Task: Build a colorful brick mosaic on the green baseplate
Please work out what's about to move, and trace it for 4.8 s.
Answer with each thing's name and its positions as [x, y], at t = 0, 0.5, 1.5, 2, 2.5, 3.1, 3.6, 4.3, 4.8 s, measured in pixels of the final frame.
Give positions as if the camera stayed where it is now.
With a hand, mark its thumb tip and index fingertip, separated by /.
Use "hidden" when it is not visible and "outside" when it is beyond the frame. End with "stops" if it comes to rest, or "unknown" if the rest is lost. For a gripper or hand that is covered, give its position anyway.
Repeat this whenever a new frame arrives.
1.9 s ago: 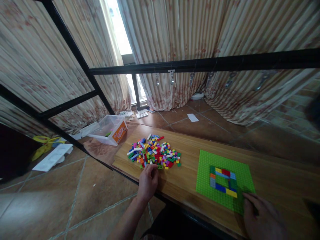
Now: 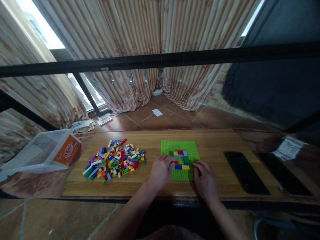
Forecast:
left hand: [173, 163]/[176, 164] [180, 163]/[184, 164] [176, 172]/[179, 164] [177, 174]/[178, 165] [177, 173]/[178, 165] [176, 176]/[177, 166] [174, 179]/[175, 167] [114, 179]/[115, 172] [84, 185]/[84, 178]
right hand: [195, 168]/[192, 165] [196, 168]/[192, 165] [184, 174]/[182, 164] [183, 173]/[181, 165] [183, 173]/[181, 165] [185, 174]/[183, 166] [186, 177]/[184, 167] [190, 180]/[187, 174] unknown

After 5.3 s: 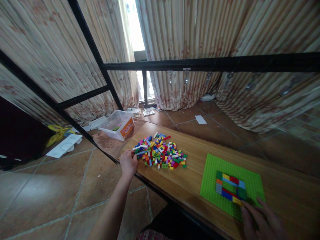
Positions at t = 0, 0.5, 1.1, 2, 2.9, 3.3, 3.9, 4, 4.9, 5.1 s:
dark green brick: [135, 152] [186, 169] [235, 184] hidden [231, 180] [232, 180] [231, 179] [231, 179] [228, 180] [228, 180]
left hand: [135, 155]/[136, 153] [178, 172]/[178, 167] [228, 187]/[229, 183] [235, 191]/[233, 188] [225, 183]/[225, 180] [224, 180]/[226, 179] [221, 176]/[224, 173] [219, 174]/[223, 170] [223, 176]/[219, 168] [222, 175]/[218, 166]

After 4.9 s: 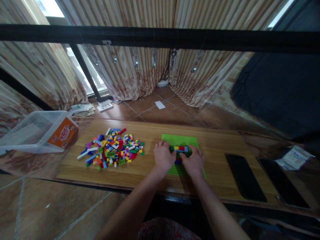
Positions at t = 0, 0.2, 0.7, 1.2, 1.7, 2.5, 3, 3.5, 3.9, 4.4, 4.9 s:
yellow brick: hidden hidden hidden hidden hidden hidden hidden hidden [106, 140] [139, 172] [123, 166]
left hand: [173, 152]/[170, 146] [173, 152]/[169, 145] [173, 152]/[166, 142] [163, 158]/[163, 152] [117, 178]/[120, 175] [91, 162]/[93, 154] [91, 153]/[94, 146] [104, 147]/[107, 145] [105, 142]/[108, 142] [141, 177]/[143, 174] [124, 170]/[124, 167]
right hand: [183, 152]/[187, 146] [182, 152]/[187, 146] [180, 152]/[186, 145] [201, 154]/[200, 150] [171, 174]/[170, 169] [156, 183]/[154, 181] [158, 185]/[156, 181] [158, 185]/[155, 180] [155, 183]/[153, 180] [141, 174]/[139, 171] [139, 160]/[135, 153]

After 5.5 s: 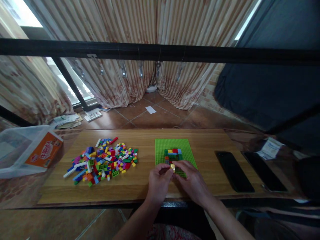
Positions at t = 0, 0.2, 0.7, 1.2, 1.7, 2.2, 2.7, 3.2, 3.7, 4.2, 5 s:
yellow brick: [173, 167] [177, 160] stops
left hand: [175, 169]/[171, 168] [174, 165]/[174, 162] [178, 169]/[178, 161] [179, 169]/[179, 162] [180, 169]/[181, 165] [181, 163]/[178, 165] [181, 164]/[180, 166] [179, 170]/[178, 161] [180, 171]/[177, 160] [179, 173]/[177, 159] [107, 184]/[110, 178]
right hand: [174, 173]/[171, 164] [178, 164]/[176, 157] [180, 160]/[176, 153] [178, 152]/[181, 149] [178, 152]/[179, 149] [178, 152]/[179, 149] [178, 153]/[179, 149] [179, 153]/[180, 149] [180, 157]/[180, 149] [179, 158]/[179, 150] [190, 163]/[193, 157]

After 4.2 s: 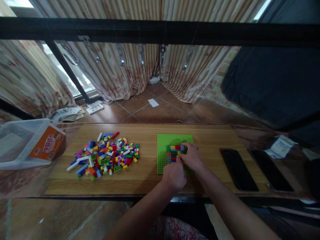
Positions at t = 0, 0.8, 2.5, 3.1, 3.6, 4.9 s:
dark purple brick: hidden hidden [93, 147] [96, 146] [132, 141] [173, 156]
left hand: [181, 170]/[179, 156] [109, 179]/[112, 173] [92, 147]/[93, 145] [98, 144]/[95, 144] [134, 145]/[134, 139] [172, 158]/[174, 155]
right hand: [181, 155]/[181, 146] [193, 160]/[196, 153] [190, 162]/[191, 159] [191, 159]/[190, 157] stops

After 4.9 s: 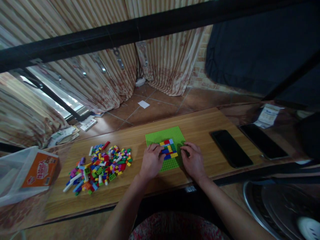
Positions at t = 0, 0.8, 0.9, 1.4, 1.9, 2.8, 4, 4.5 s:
left hand: [163, 154]/[165, 150] [165, 153]/[165, 150] [163, 153]/[164, 149] [166, 163]/[166, 152] [164, 152]/[165, 151] [164, 151]/[160, 148] [178, 170]/[170, 154] [167, 184]/[161, 166]

